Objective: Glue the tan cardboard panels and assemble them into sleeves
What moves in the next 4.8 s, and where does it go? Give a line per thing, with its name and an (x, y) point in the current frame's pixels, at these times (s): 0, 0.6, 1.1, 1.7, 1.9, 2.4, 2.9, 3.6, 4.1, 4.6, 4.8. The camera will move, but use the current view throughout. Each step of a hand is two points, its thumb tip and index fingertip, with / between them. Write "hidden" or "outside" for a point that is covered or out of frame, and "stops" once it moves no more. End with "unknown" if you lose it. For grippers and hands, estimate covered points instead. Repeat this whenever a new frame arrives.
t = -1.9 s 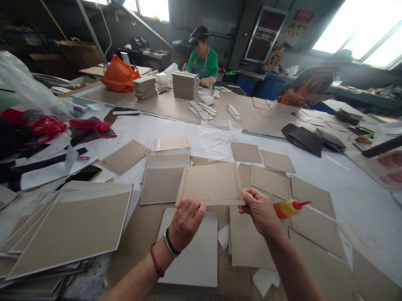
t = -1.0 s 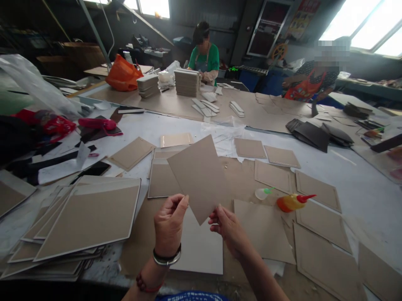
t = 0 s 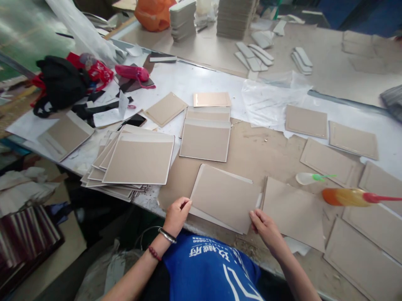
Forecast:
left hand: (192, 201)/(193, 205) (194, 205)/(191, 210) (192, 205)/(190, 210) stops
right hand: (250, 212)/(255, 225) (248, 212)/(251, 221) (243, 215)/(248, 221) (241, 215)/(247, 221) (241, 215)/(247, 221) (242, 216)/(245, 220) stops

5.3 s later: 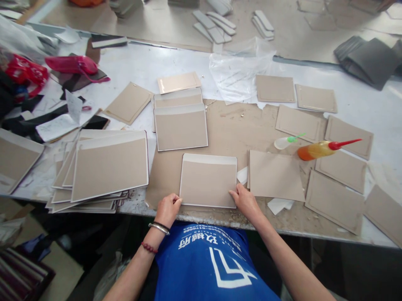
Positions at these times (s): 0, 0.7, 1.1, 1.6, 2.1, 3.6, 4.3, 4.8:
tan cardboard panel: (209, 184) (208, 183) (208, 184) (208, 184) (208, 184) (207, 183) (208, 188) (220, 202)
light gray backing panel: (209, 181) (209, 181) (209, 181) (209, 181) (209, 181) (209, 181) (208, 184) (219, 196)
left hand: (180, 199)/(180, 204) (181, 199)/(180, 204) (180, 200)/(180, 205) (178, 200)/(188, 188) (179, 202)/(194, 193) (190, 201)/(195, 192) (192, 185)/(192, 182) (195, 199)/(195, 191)
right hand: (232, 192)/(234, 193) (232, 192)/(234, 192) (232, 192)/(234, 193) (232, 192)/(234, 192) (231, 192)/(234, 192) (207, 184)/(209, 168) (236, 178)/(242, 167) (253, 190)/(242, 184)

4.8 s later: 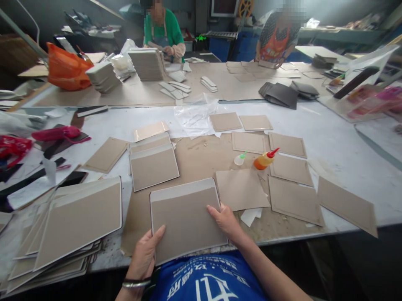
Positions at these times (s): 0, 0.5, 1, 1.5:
tan cardboard panel: (187, 225) (195, 224) (187, 205) (178, 197)
light gray backing panel: (187, 220) (195, 218) (188, 202) (180, 195)
left hand: (165, 229)/(167, 222) (170, 229)/(171, 223) (164, 218)/(169, 214) (160, 210)/(163, 206)
right hand: (207, 206)/(204, 203) (214, 206)/(211, 206) (203, 193)/(204, 191) (197, 196)/(199, 194)

